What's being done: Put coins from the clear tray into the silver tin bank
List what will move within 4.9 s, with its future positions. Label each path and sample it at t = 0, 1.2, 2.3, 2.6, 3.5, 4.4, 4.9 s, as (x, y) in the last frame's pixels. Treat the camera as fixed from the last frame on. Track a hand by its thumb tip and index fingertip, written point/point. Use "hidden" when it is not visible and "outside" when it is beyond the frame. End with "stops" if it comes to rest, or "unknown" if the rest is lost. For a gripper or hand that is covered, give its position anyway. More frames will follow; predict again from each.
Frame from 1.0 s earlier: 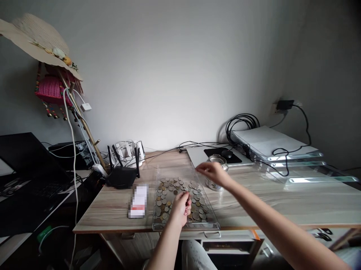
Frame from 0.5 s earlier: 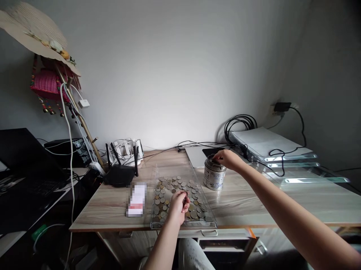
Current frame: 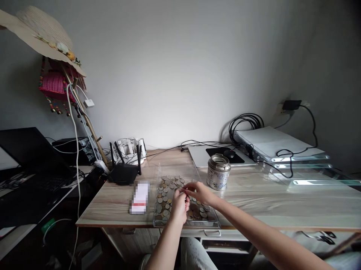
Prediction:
handful of coins: (185, 195) (184, 197) (183, 199) (184, 199) (184, 203) stops
left hand: (187, 191)/(187, 191) (184, 189)/(184, 189) (184, 192)/(184, 189) (184, 193)/(183, 188) (183, 187)/(188, 186) stops
right hand: (185, 193)/(182, 192) (188, 195)/(183, 198) (220, 159)/(216, 160) (215, 158)/(213, 157) (219, 155)/(218, 156) (193, 183)/(192, 185) (217, 157)/(217, 160)

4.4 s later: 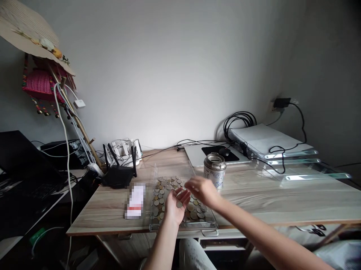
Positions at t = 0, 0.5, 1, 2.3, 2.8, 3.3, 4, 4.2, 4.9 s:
left hand: (175, 189)/(181, 188) (176, 189)/(183, 189) (173, 188)/(180, 187) (177, 189)/(183, 188) (183, 218)/(179, 202) (177, 224)/(177, 216) (174, 224)/(177, 220) (171, 223)/(176, 219) (169, 190)/(169, 187)
right hand: (189, 184)/(188, 186) (213, 157)/(213, 159) (186, 203)/(180, 199) (213, 157)/(210, 156) (190, 220)/(179, 202) (194, 222)/(187, 222) (207, 218)/(203, 223) (204, 219)/(194, 214) (199, 222)/(193, 223)

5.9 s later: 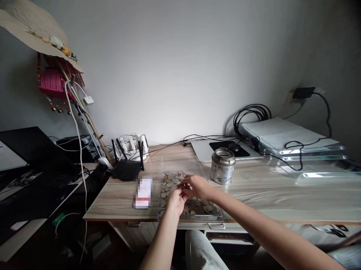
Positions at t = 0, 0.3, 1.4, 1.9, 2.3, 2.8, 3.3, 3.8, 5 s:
right hand: (186, 191)/(182, 188) (189, 189)/(186, 188) (223, 154)/(221, 154) (197, 181)/(194, 180) (191, 179)/(188, 181) (222, 153)/(218, 154) (221, 152)/(218, 151) (187, 190)/(182, 191) (188, 190)/(187, 189)

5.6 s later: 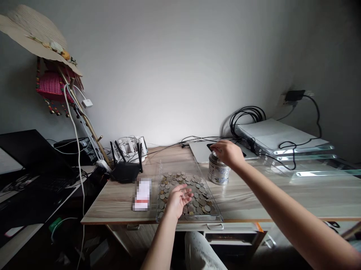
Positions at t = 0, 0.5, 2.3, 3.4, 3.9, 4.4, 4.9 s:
left hand: (185, 193)/(186, 186) (186, 188)/(187, 189) (178, 182)/(186, 183) (190, 215)/(193, 205) (188, 216)/(191, 213) (192, 215)/(196, 215) (193, 201)/(195, 197)

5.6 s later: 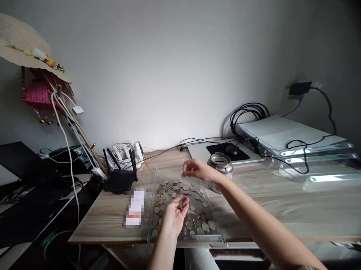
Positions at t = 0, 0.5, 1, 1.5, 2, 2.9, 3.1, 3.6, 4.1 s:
small silver coin: (184, 175) (220, 158) hidden hidden hidden hidden hidden hidden hidden
small silver coin: hidden (183, 197) (180, 197) (178, 189) (217, 160) hidden hidden hidden hidden
small silver coin: hidden hidden hidden hidden hidden (183, 195) (179, 196) (216, 159) hidden
left hand: (180, 202)/(181, 196) (182, 197)/(186, 199) (181, 197)/(185, 198) (179, 198)/(182, 195) (181, 198)/(184, 196) (182, 196)/(187, 200) (182, 197)/(185, 202) (177, 198)/(178, 194) (173, 195)/(178, 192)
right hand: (185, 175)/(185, 175) (221, 156)/(219, 157) (200, 164)/(197, 163) (184, 184)/(180, 186) (220, 159)/(216, 159) (193, 173)/(188, 170) (181, 196)/(181, 198) (217, 157)/(215, 157) (206, 158)/(203, 156)

